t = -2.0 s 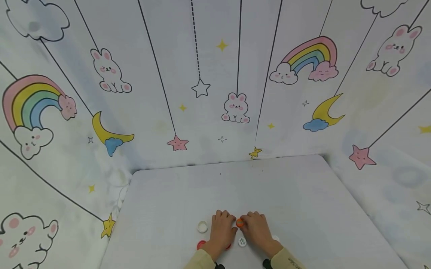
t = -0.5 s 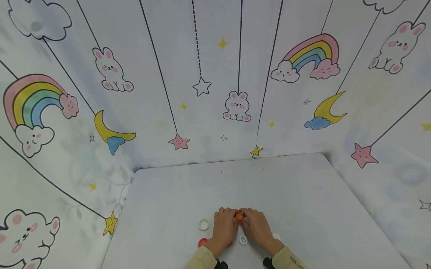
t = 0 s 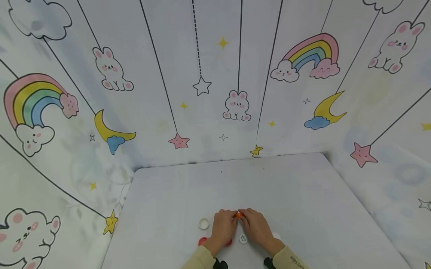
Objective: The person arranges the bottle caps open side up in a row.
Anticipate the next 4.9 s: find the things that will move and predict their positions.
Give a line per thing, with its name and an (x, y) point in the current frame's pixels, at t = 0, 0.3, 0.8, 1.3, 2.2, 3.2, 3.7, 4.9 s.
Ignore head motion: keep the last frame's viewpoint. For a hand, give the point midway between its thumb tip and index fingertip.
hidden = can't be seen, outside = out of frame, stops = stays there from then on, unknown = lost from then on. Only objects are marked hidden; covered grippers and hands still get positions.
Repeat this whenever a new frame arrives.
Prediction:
left hand: (239, 217) (239, 215) (239, 215) (240, 216) (239, 217) (240, 219) (239, 221) (243, 241)
right hand: (241, 215) (240, 216) (240, 216) (241, 217) (242, 217) (242, 220) (244, 223) (247, 239)

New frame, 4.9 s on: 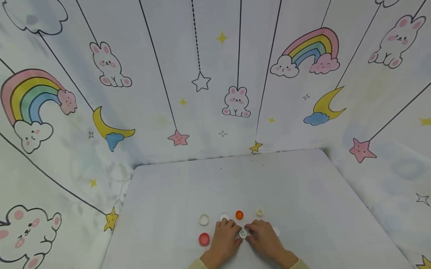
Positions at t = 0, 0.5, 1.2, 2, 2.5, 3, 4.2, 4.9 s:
left hand: (243, 236) (243, 236) (243, 232) (244, 228) (243, 226) (244, 229) (242, 234) (243, 233)

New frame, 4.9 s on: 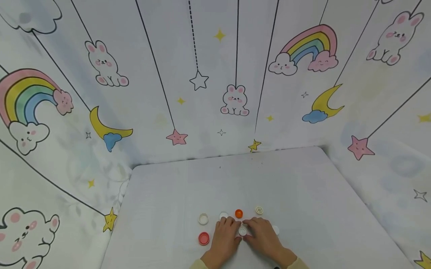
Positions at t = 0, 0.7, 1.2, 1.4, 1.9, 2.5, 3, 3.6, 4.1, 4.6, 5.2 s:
left hand: (242, 232) (258, 232) (259, 234) (259, 233) (258, 233) (261, 231) (261, 228) (261, 229) (262, 227) (261, 228) (260, 231)
right hand: (245, 232) (263, 232) (265, 234) (264, 234) stops

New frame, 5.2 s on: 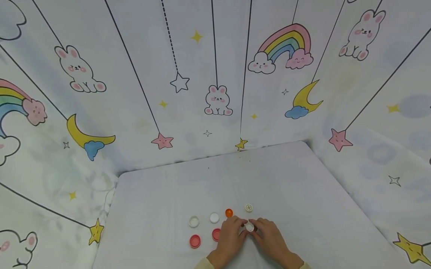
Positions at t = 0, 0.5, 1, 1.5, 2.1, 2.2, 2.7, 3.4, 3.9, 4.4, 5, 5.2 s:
left hand: (249, 228) (248, 230) (247, 232) (248, 231) (257, 228) (258, 229) (263, 229) (265, 227) (265, 225) stops
right hand: (251, 229) (251, 230) (250, 233) (253, 231) (264, 230) (266, 229) (268, 230) (268, 227) (269, 224) (266, 223) stops

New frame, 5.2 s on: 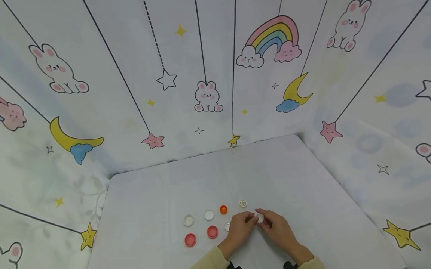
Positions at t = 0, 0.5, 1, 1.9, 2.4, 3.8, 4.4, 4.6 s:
left hand: (259, 218) (258, 217) (258, 218) (260, 218) (260, 219) (251, 210) (242, 204) (243, 205)
right hand: (259, 219) (260, 218) (260, 219) (263, 220) (263, 220) (258, 213) (252, 208) (250, 206)

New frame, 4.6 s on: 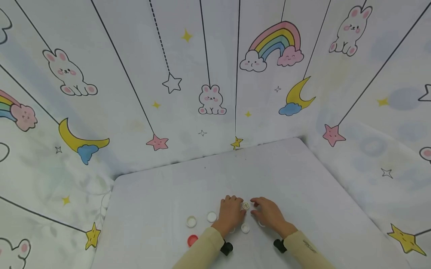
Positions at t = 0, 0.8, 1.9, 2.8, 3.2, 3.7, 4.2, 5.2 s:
left hand: (245, 207) (245, 206) (245, 200) (244, 197) (243, 197) (244, 200) (244, 203) (245, 210)
right hand: (253, 208) (248, 207) (246, 200) (246, 199) (245, 199) (246, 200) (247, 203) (248, 209)

